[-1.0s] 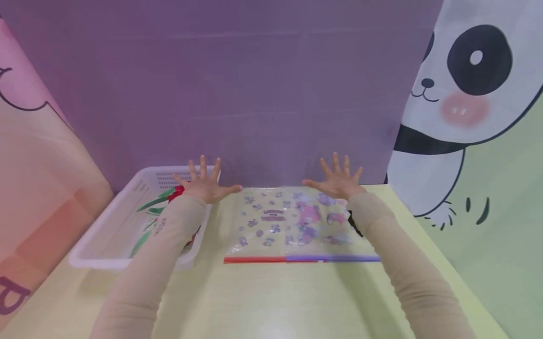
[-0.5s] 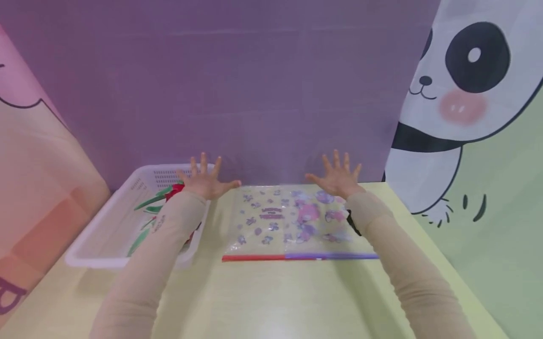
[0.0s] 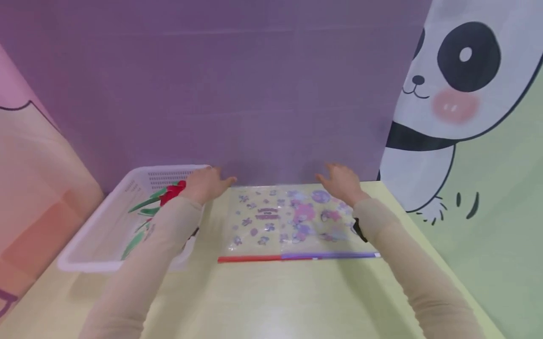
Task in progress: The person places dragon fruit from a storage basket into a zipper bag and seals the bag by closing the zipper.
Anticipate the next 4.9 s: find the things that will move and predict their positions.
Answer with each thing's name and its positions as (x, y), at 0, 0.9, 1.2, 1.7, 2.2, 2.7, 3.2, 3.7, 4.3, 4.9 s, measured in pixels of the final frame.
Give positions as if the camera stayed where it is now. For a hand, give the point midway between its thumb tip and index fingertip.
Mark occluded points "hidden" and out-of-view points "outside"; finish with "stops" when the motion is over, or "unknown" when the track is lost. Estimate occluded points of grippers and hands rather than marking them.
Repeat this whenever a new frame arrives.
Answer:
clear printed bag with purple zipper: (321, 222) (321, 222) (321, 222) (321, 222) (322, 221) (322, 219) (318, 215) (311, 214) (299, 212) (299, 211)
left hand: (230, 173) (262, 210) (266, 230) (268, 253) (270, 257) (275, 258) (275, 247) (279, 229) (283, 217) (285, 214)
right hand: (323, 171) (316, 206) (320, 225) (327, 247) (328, 253) (327, 249) (326, 235) (314, 225) (292, 220) (285, 218)

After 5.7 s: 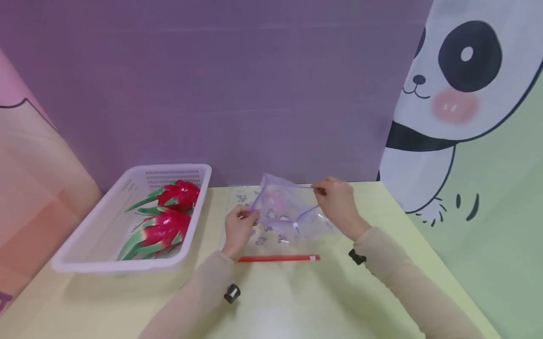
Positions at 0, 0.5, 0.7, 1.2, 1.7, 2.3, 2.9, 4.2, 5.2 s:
clear printed bag with purple zipper: (290, 208) (289, 207) (289, 208) (290, 214) (291, 217) (296, 220) (298, 222) stops
left hand: (258, 212) (250, 217) (250, 216) (262, 219) (269, 225) (268, 238) (206, 235) (168, 232) (167, 227)
right hand: (315, 188) (325, 187) (324, 188) (312, 193) (306, 194) (306, 197) (310, 199) stops

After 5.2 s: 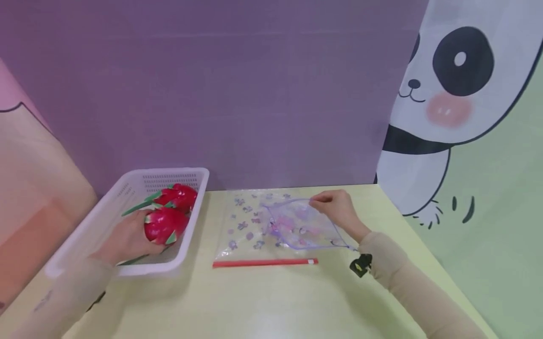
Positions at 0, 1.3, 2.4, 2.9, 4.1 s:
red dragon fruit with green leaves: (163, 227) (158, 213) (179, 199) (195, 201) (253, 217)
left hand: (163, 231) (158, 217) (177, 204) (191, 204) (249, 221)

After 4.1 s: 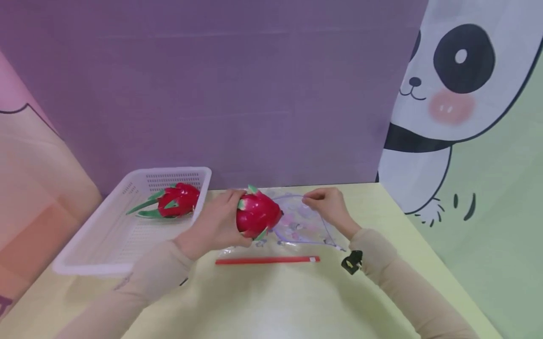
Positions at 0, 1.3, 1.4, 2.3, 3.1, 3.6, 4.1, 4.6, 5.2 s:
clear printed bag with purple zipper: (300, 221) (309, 227) (310, 226) (304, 219) (318, 189) (316, 195) (303, 223) (298, 224) (297, 223)
red dragon fruit with green leaves: (255, 215) (283, 226) (283, 227) (279, 226) (290, 223) (297, 219) (285, 237) stops
left hand: (251, 219) (280, 228) (280, 229) (277, 227) (293, 222) (297, 213) (294, 224) (283, 220) (276, 223)
right hand: (305, 200) (291, 199) (290, 198) (284, 197) (277, 197) (286, 190) (292, 184) (294, 185) (297, 185)

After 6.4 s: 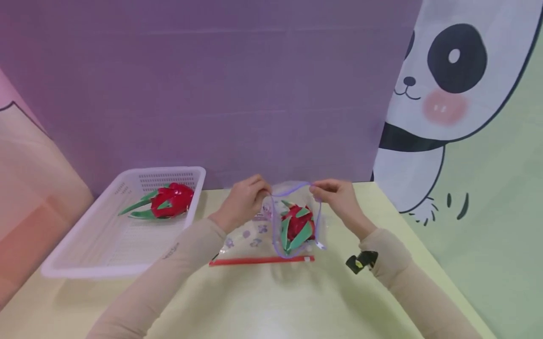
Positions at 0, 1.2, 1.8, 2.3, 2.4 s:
clear printed bag with purple zipper: (294, 219) (291, 213) (293, 188) (294, 180) (294, 178)
red dragon fruit with green leaves: (296, 226) (295, 220) (295, 200) (293, 195) (292, 194)
left hand: (272, 192) (265, 185) (259, 167) (257, 149) (258, 148)
right hand: (312, 187) (316, 230) (335, 174) (337, 152) (338, 150)

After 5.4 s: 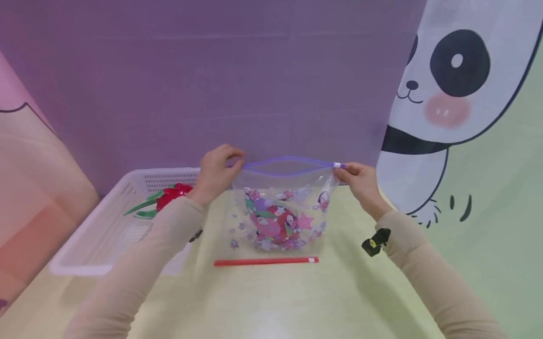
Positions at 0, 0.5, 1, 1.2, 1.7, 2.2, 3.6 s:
red dragon fruit with green leaves: (275, 223) (280, 228) (284, 230) (283, 230) (282, 230) (280, 229) (278, 228)
left hand: (247, 159) (322, 170) (337, 170) (336, 170) (336, 170) (333, 172) (318, 175)

